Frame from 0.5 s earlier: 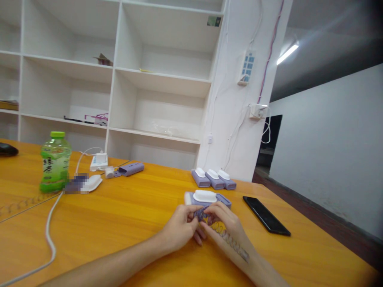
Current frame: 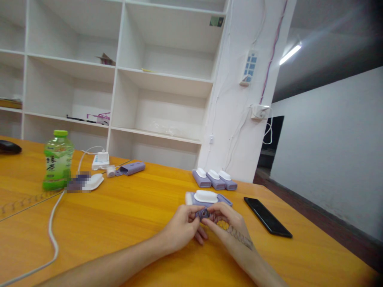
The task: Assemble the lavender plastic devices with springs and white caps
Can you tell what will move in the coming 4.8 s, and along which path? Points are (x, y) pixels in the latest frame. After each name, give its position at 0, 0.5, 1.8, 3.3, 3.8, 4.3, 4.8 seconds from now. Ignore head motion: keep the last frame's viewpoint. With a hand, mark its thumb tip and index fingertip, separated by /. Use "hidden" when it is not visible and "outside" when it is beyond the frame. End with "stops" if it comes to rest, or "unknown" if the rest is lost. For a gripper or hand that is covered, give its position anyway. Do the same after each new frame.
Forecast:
metal coil spring: (232, 230) (232, 230) (230, 232) (231, 237) (232, 237) (231, 242) (230, 247)
left hand: (208, 220)/(215, 217) (208, 221)/(215, 216) (210, 219)/(215, 215) (209, 219)/(215, 215) (211, 218)/(216, 217) (208, 220)/(212, 219) (206, 224)/(205, 225)

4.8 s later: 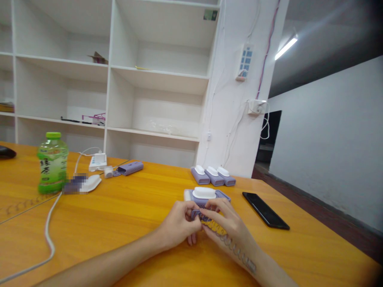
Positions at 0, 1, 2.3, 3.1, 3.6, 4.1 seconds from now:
small lavender plastic plate: (197, 214) (196, 222) (199, 225) (199, 234) (200, 234) (203, 230)
metal coil spring: (228, 242) (235, 259) (205, 216) (206, 212) (207, 212) (209, 209)
lavender device housing: (74, 186) (74, 186) (74, 186) hidden hidden (154, 194)
white oval cap: (91, 183) (91, 183) (91, 183) (118, 190) (131, 192) (175, 196)
left hand: (204, 220)/(203, 220) (202, 227)/(199, 228) (195, 221)/(197, 218) unknown
right hand: (208, 222)/(199, 212) (209, 234)/(200, 227) (204, 214)/(203, 213) (203, 215)/(201, 212) (204, 215)/(202, 212) (207, 206)/(204, 204)

